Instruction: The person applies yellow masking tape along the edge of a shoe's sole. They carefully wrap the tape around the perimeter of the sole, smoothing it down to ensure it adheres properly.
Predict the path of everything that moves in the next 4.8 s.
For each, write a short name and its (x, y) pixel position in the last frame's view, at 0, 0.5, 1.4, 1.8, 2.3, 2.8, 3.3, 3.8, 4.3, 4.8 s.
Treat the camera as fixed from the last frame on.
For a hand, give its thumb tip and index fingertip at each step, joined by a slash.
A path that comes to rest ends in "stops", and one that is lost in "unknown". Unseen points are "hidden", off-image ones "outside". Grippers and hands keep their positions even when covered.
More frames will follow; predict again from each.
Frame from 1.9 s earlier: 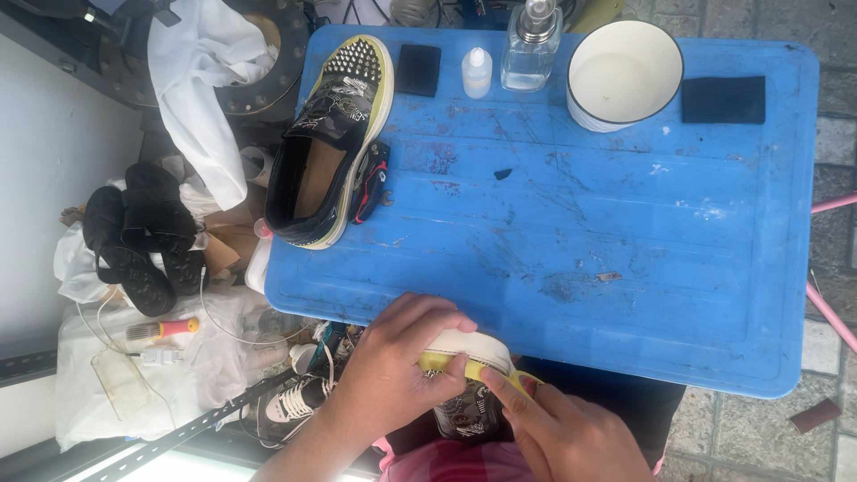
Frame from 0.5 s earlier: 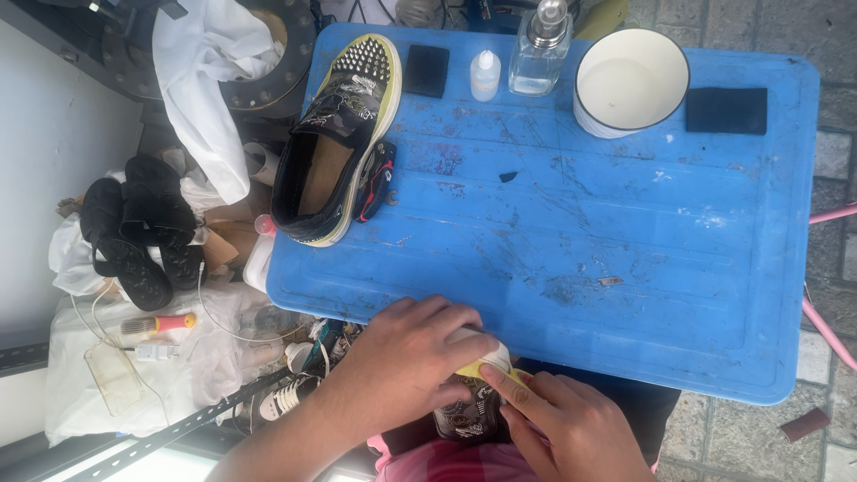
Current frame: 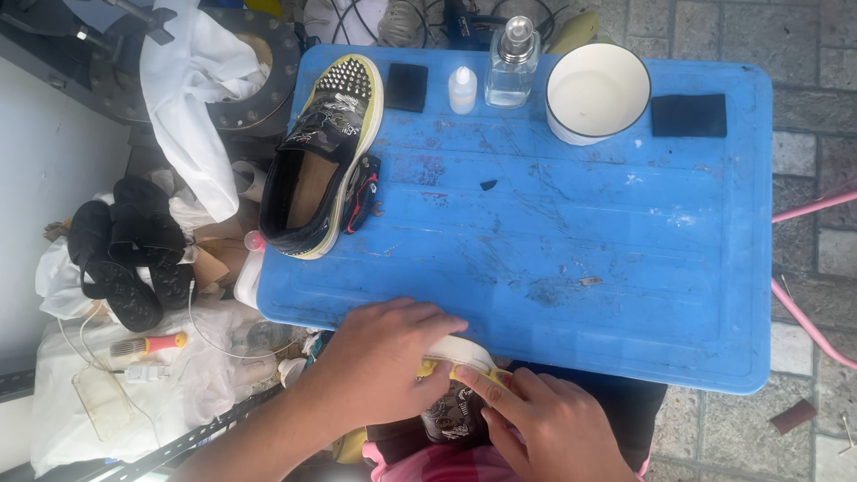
black slip-on sneaker with white sole: (455, 383) (460, 390) (532, 250) stops
roll of yellow masking tape: (514, 388) (534, 408) (576, 285) (572, 294) (585, 293) (584, 293) (587, 293) (584, 299) (597, 303) (612, 281)
left hand: (450, 369)/(461, 327) (447, 374)/(446, 353) (465, 272)/(465, 231) (459, 278)/(462, 228) (471, 278)/(471, 236) (485, 273)/(468, 241) (482, 269)/(467, 239) (485, 280)/(479, 230) (487, 284)/(483, 235) (488, 277)/(486, 229)
right hand: (493, 414)/(465, 363) (511, 440)/(513, 362) (577, 351)/(616, 299) (548, 354)/(607, 311) (554, 333)/(618, 307) (540, 319)/(605, 299) (539, 314)/(606, 290) (533, 323)/(600, 302) (551, 326)/(611, 302) (569, 346)/(531, 283)

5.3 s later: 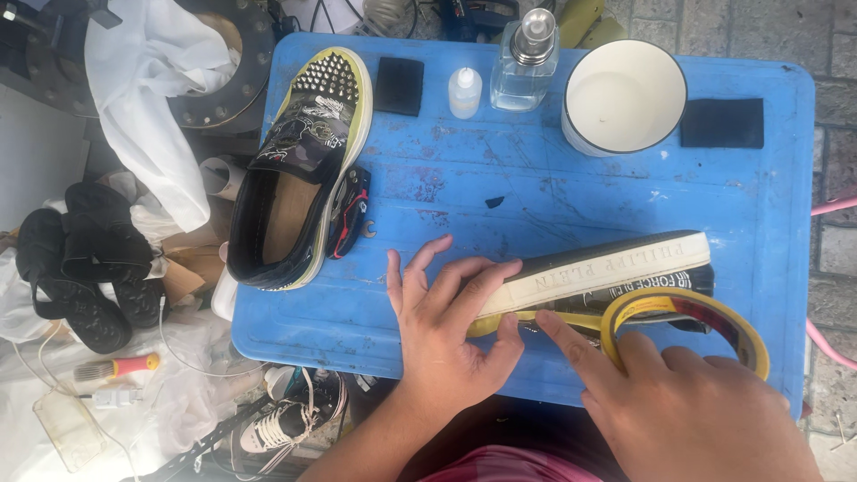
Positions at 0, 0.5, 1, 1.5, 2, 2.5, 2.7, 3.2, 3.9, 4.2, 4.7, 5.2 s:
black slip-on sneaker with white sole: (569, 285) (568, 282) (570, 282) (571, 284) (577, 287) (579, 286) (579, 286) (579, 285) (580, 286) (589, 290) stops
roll of yellow masking tape: (684, 344) (700, 331) (713, 328) (699, 326) (692, 331) (696, 340) (698, 343) (701, 359) (698, 357) (715, 360) (738, 346) (731, 343)
left hand: (507, 320)/(516, 266) (506, 315)/(515, 266) (507, 315)/(516, 266) (526, 309)/(515, 264) (545, 317)/(547, 268) (547, 317)/(548, 271) (547, 317)/(548, 271) (545, 319)/(549, 274) (559, 318)/(546, 282) (558, 321)/(548, 288) stops
right hand: (605, 389)/(559, 318) (637, 367)/(570, 307) (643, 367)/(571, 306) (643, 364)/(568, 306) (650, 388)/(586, 321) (643, 382)/(589, 321) (628, 378)/(580, 317) (622, 393)/(576, 323) (635, 410)/(591, 341) (679, 441)/(623, 345) (707, 406)/(613, 330) (695, 398)/(612, 328)

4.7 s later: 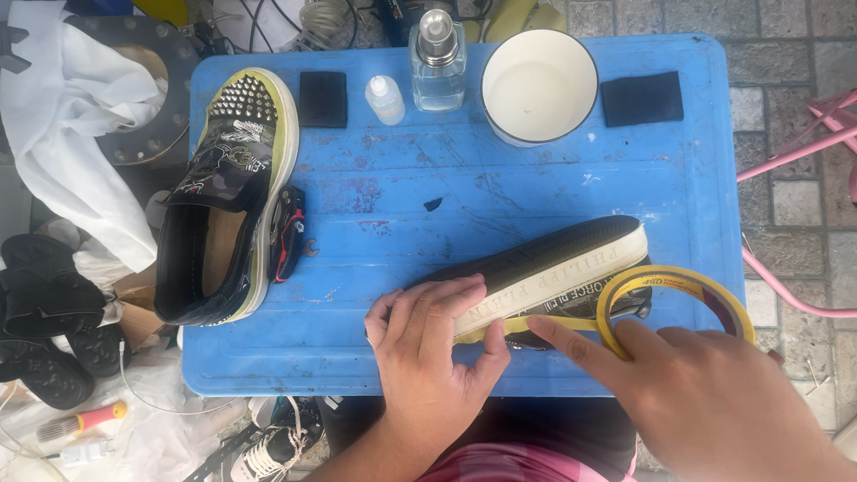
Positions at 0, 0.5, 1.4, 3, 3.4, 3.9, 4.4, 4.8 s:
black slip-on sneaker with white sole: (517, 285) (515, 286) (516, 284) (518, 286) (517, 285) (517, 286) (517, 287) (513, 304)
roll of yellow masking tape: (675, 321) (670, 318) (684, 328) (685, 311) (686, 304) (679, 293) (673, 292) (647, 313)
left hand: (496, 321)/(476, 291) (496, 322)/(476, 290) (499, 321)/(473, 294) (503, 329)/(479, 297) (502, 330)/(478, 298) (503, 328)/(478, 296) (517, 315)/(498, 277) (513, 313)/(503, 276)
right hand: (654, 384)/(559, 319) (643, 377)/(559, 317) (636, 385)/(556, 318) (643, 370)/(569, 317) (650, 370)/(569, 317) (646, 355)/(572, 309) (635, 354)/(568, 301) (621, 375)/(553, 326)

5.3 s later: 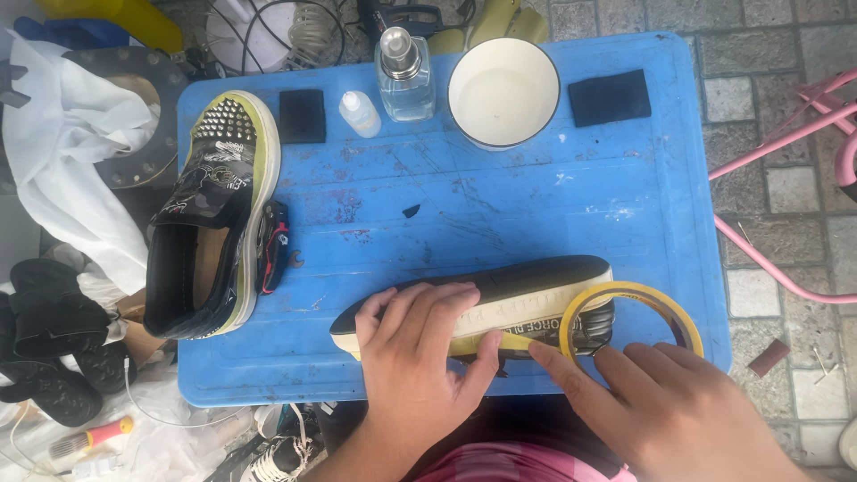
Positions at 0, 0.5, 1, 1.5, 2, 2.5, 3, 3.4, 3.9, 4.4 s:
roll of yellow masking tape: (631, 335) (659, 354) (670, 325) (682, 337) (677, 343) (685, 350) (683, 345) (678, 348) (673, 343) (667, 346)
left hand: (492, 332)/(469, 293) (487, 334)/(465, 298) (488, 334)/(464, 298) (486, 338)/(463, 302) (487, 337)/(462, 301) (488, 337)/(463, 302) (487, 338)/(462, 302) (487, 337)/(462, 302) (499, 335)/(465, 305) (526, 325)/(504, 296)
right hand: (606, 417)/(549, 342) (641, 423)/(575, 350) (652, 377)/(573, 335) (623, 371)/(563, 332) (634, 370)/(565, 332) (645, 365)/(566, 325) (642, 363)/(567, 326) (644, 360)/(562, 325) (638, 375)/(557, 328) (636, 373)/(558, 324)

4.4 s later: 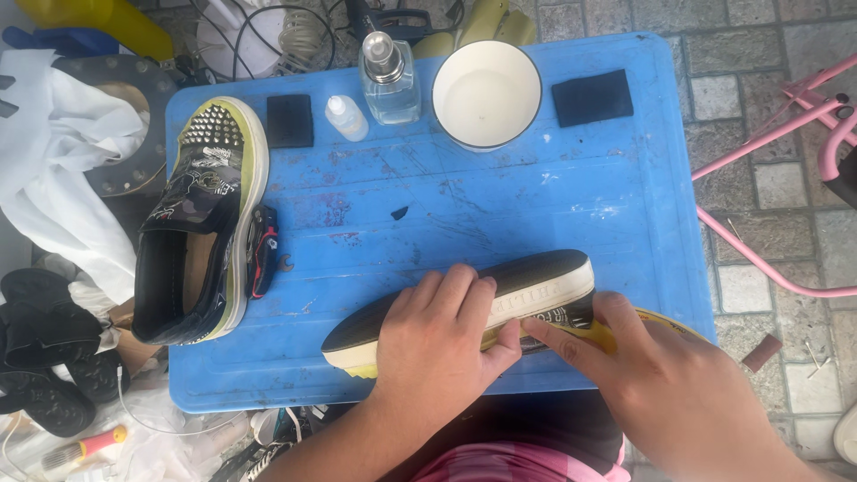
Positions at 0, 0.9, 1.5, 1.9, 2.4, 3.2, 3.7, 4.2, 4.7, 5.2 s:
roll of yellow masking tape: (651, 340) (647, 318) (646, 309) (645, 306) (653, 308) (644, 326) (679, 340) (674, 319) (670, 309) (665, 312)
left hand: (508, 322)/(485, 293) (517, 332)/(504, 280) (515, 331)/(502, 280) (514, 332)/(503, 280) (534, 327)/(504, 283) (541, 335)/(526, 286) stops
right hand: (622, 368)/(543, 321) (639, 357)/(573, 320) (631, 350)/(574, 318) (641, 342)/(571, 315) (634, 344)/(559, 308) (633, 371)/(607, 333) (650, 389)/(615, 340) (651, 364)/(600, 319) (638, 355)/(594, 313) (637, 354)/(599, 318)

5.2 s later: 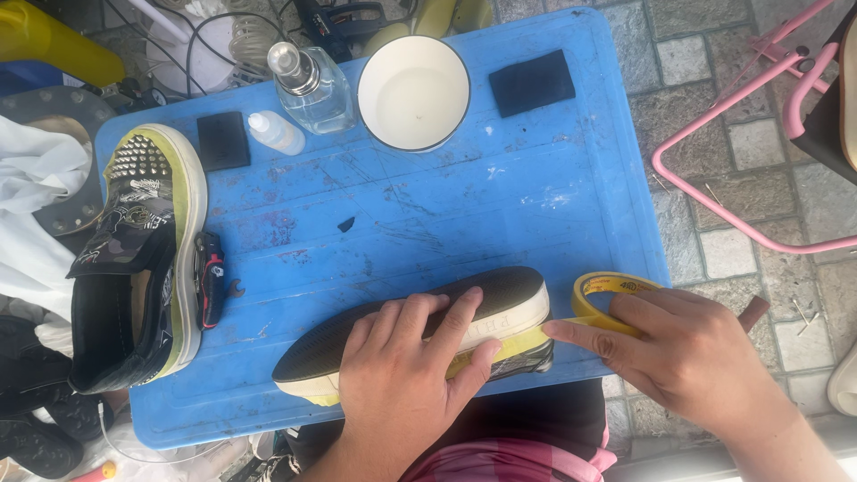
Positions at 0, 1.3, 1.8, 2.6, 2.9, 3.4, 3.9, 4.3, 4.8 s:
black slip-on sneaker with white sole: (419, 337) (420, 345) (411, 340) (467, 460) (457, 441) (457, 434) (455, 428) (453, 430) (449, 432)
roll of yellow masking tape: (621, 305) (632, 298) (615, 295) (563, 372) (528, 377) (522, 358) (513, 356) (505, 349) (493, 355)
left hand: (493, 344)/(472, 293) (495, 348)/(474, 297) (508, 336)/(468, 290) outside/(467, 365) outside/(456, 383) (468, 456)/(454, 384) (461, 447)/(447, 377) (459, 444)/(442, 377) (455, 445)/(438, 382)
right hand: (599, 350)/(555, 318) (607, 344)/(560, 311) (610, 349)/(578, 320) (587, 468)/(515, 437) (558, 468)/(483, 450) (547, 451)/(480, 437) (534, 443)/(477, 429) (527, 435)/(472, 425) (508, 440)/(461, 432)

